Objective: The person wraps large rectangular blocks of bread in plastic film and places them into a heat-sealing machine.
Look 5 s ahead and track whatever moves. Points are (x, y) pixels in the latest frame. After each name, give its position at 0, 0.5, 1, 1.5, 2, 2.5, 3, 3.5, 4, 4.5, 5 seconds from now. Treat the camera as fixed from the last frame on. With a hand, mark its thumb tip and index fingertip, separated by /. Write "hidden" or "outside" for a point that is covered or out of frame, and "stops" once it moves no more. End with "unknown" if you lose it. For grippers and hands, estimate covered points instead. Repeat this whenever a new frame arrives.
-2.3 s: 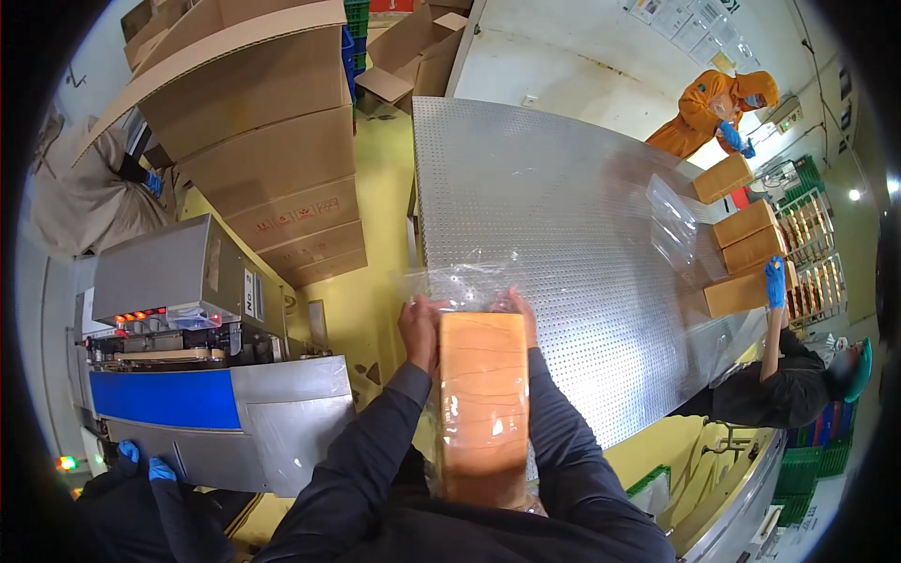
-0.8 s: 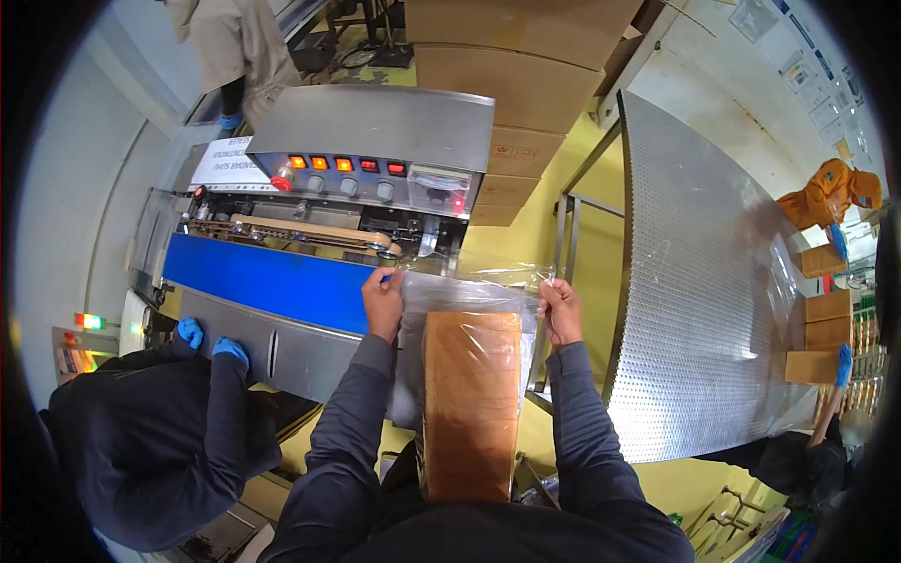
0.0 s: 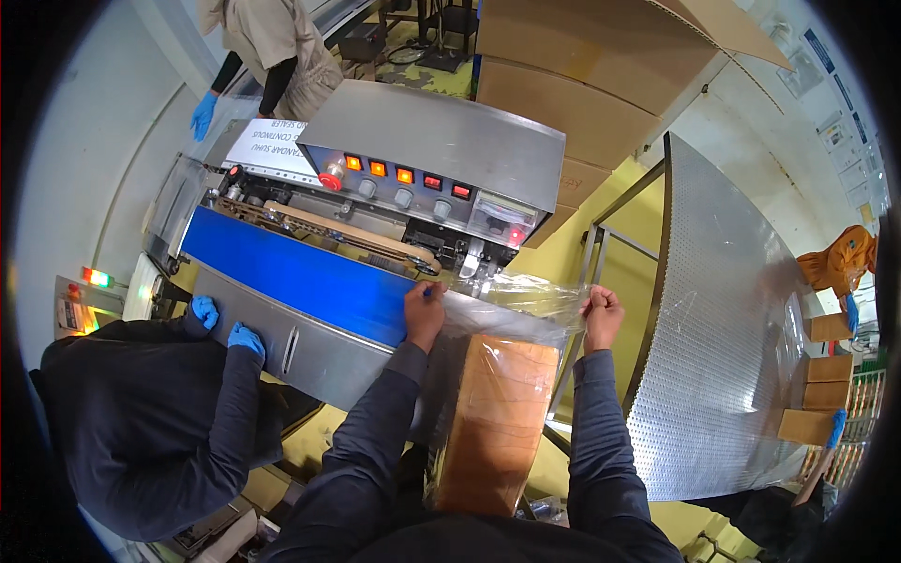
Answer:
bread block in clear plastic bag: (493, 419) (490, 416) (484, 413) (436, 388) (344, 364) (234, 368) stops
left hand: (442, 283)/(442, 289) (427, 279)/(429, 288) (410, 270)/(412, 278) (355, 259)/(355, 267) (352, 367)/(351, 348) (326, 369)/(292, 320) (394, 408)/(388, 406) (556, 424)/(557, 418) (652, 404)/(648, 407) (580, 362)/(579, 339) (509, 426)/(513, 394)
right hand: (596, 286)/(592, 289) (578, 294)/(575, 302) (565, 295)/(561, 302) (513, 271)/(511, 278) (434, 369)/(423, 364) (343, 375)/(347, 366) (475, 444)/(469, 445) (663, 438)/(660, 438) (636, 423)/(636, 406) (672, 423)/(659, 420) (554, 470)/(544, 461)

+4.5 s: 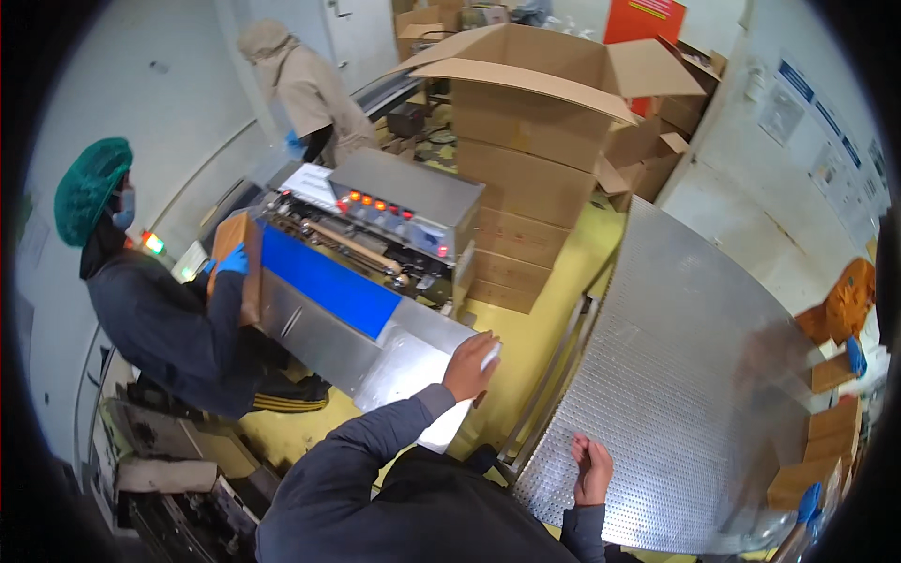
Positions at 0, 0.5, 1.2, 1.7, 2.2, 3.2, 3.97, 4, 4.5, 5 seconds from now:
stack of clear plastic bags: (259, 137) (259, 137) (259, 137) (259, 137) (259, 137) (259, 137) (259, 137) (259, 137) (525, 291) (540, 228)
left hand: (500, 363)/(502, 343) (445, 425)/(452, 395) (430, 452)/(443, 455) (434, 467)/(441, 463) (440, 499)/(434, 494) (345, 501)/(347, 501) (333, 485)/(346, 474) (333, 483)/(347, 471) (386, 430)/(396, 351) (484, 278)/(478, 247)
right hand: (595, 443)/(583, 439) (477, 474)/(471, 467) (472, 485)/(476, 482) (438, 534)/(425, 532) outside/(493, 559) (491, 555)/(492, 557) (474, 544)/(482, 538) (470, 546)/(479, 540) (447, 560)/(457, 551) outside/(445, 557)

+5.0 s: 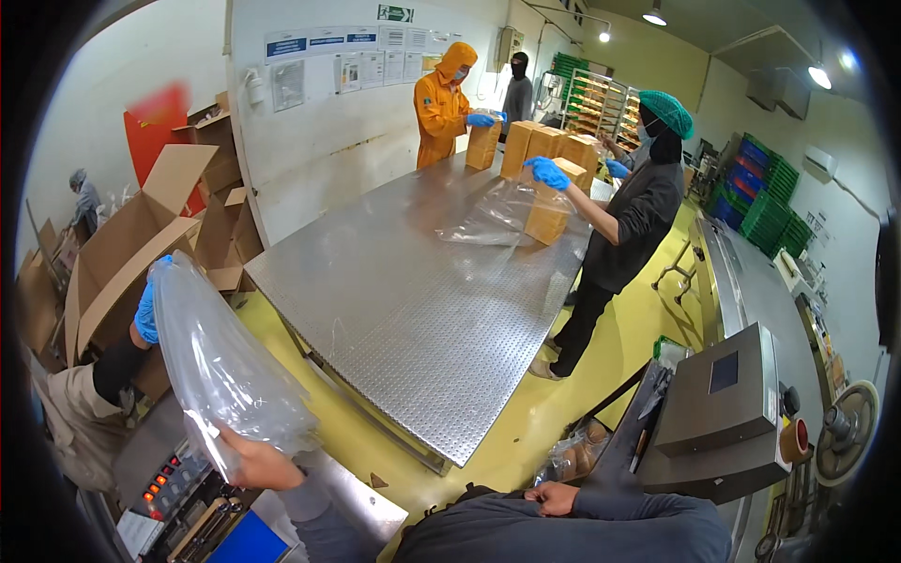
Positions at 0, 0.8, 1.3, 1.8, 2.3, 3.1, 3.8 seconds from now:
stack of clear plastic bags: (225, 366) (301, 354) (428, 329) (427, 330) (421, 337) (420, 344) (416, 357)
left hand: (228, 422)/(205, 415) (295, 297)/(286, 289) (452, 388)/(462, 373) (454, 404)/(467, 378) (443, 416)/(431, 386) (419, 406)/(385, 398) (406, 403)/(394, 410)
right hand: (536, 513)/(528, 512) (495, 383)/(487, 375) (528, 355)/(525, 350) (477, 318)/(477, 301) (466, 335)/(462, 317) (469, 334)/(468, 318) (442, 341)/(441, 336)

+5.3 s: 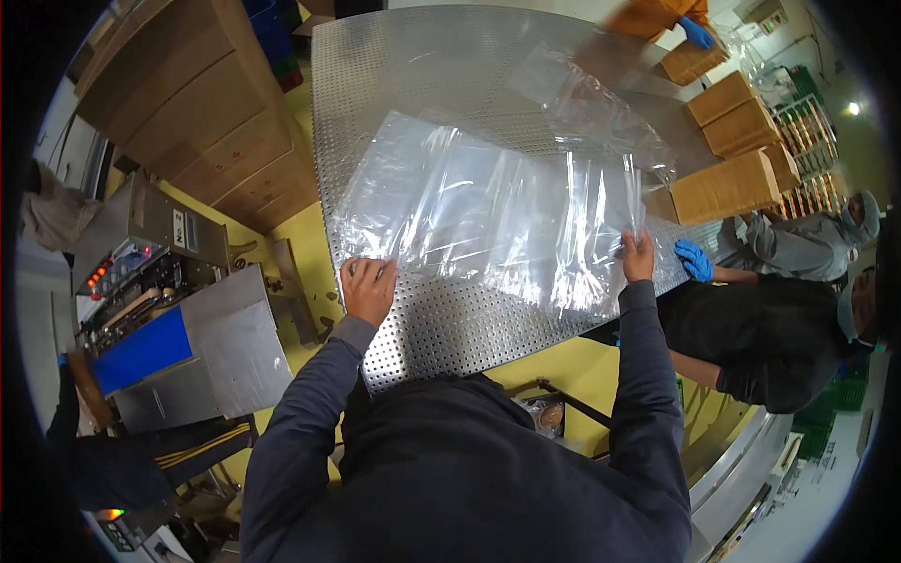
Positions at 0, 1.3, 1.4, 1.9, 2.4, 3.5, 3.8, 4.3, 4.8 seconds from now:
stack of clear plastic bags: (486, 218) (500, 212) (508, 214) (495, 215) (490, 219) (510, 215) (513, 217) (516, 217) (519, 205)
left hand: (395, 272)/(393, 263) (407, 252)/(395, 222) (410, 254)/(398, 225) (390, 270)/(389, 252) (385, 289)/(385, 278) (451, 287)/(454, 240) (446, 281)/(453, 274) (420, 280)/(422, 276) (400, 235)/(396, 247)
right hand: (626, 232)/(626, 228) (613, 237)/(627, 227) (630, 238)/(643, 232) (579, 236)/(590, 215) (555, 291)/(564, 275) (528, 337)/(536, 313) (565, 339)/(580, 327) (571, 334)/(590, 317) (615, 314)/(623, 319)

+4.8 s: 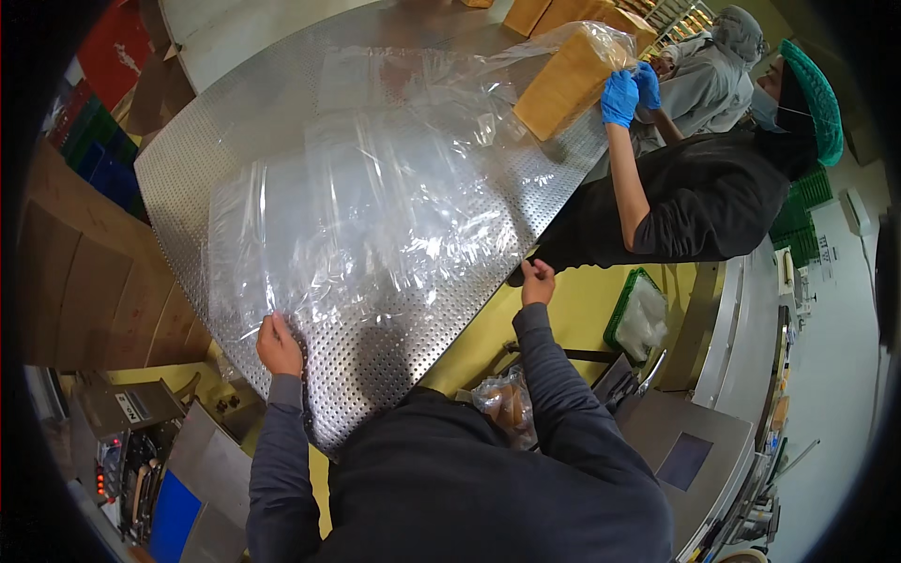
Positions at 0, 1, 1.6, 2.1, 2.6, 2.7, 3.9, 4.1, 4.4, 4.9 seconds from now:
stack of clear plastic bags: (363, 222) (380, 204) (398, 163) (425, 141) (371, 171) stops
left hand: (276, 314)/(281, 324) (369, 369)/(366, 333) (349, 262)/(327, 233) (392, 248)/(385, 219) (333, 288)/(322, 258) (322, 307)/(307, 279) (369, 359)/(357, 329) (362, 370)/(350, 339) (359, 381)/(350, 352) (347, 360)/(348, 353)
right hand: (523, 261)/(534, 261) (558, 175)/(564, 172) (465, 203)/(480, 181) (459, 230)/(467, 212) (484, 232)/(504, 218) (479, 237)/(496, 222) (433, 281)/(432, 264) (423, 280)/(415, 261) (425, 279)/(414, 258) (436, 250)/(426, 238)

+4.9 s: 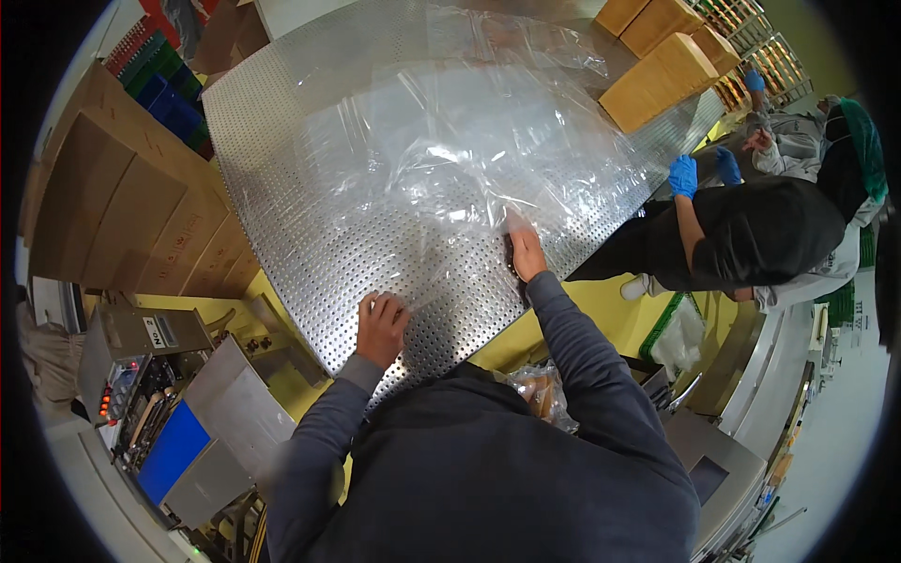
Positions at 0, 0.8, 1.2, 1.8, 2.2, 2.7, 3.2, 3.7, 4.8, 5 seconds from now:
single clear plastic bag: (448, 246) (389, 300) (332, 332) (305, 331) (276, 330) (316, 234) (427, 223) (450, 228) (416, 244) (425, 256)
left hand: (403, 320)/(406, 313) (302, 401)/(305, 397) (232, 404)/(231, 393) unknown
right hand: (512, 225)/(502, 212) (510, 207)/(502, 193) (503, 214)/(500, 204) (401, 315)/(382, 319) (386, 220)/(339, 221) (544, 179)/(533, 177) (573, 253)/(564, 254) (527, 270)/(536, 279) (472, 281)/(485, 286) (499, 284)/(507, 283)

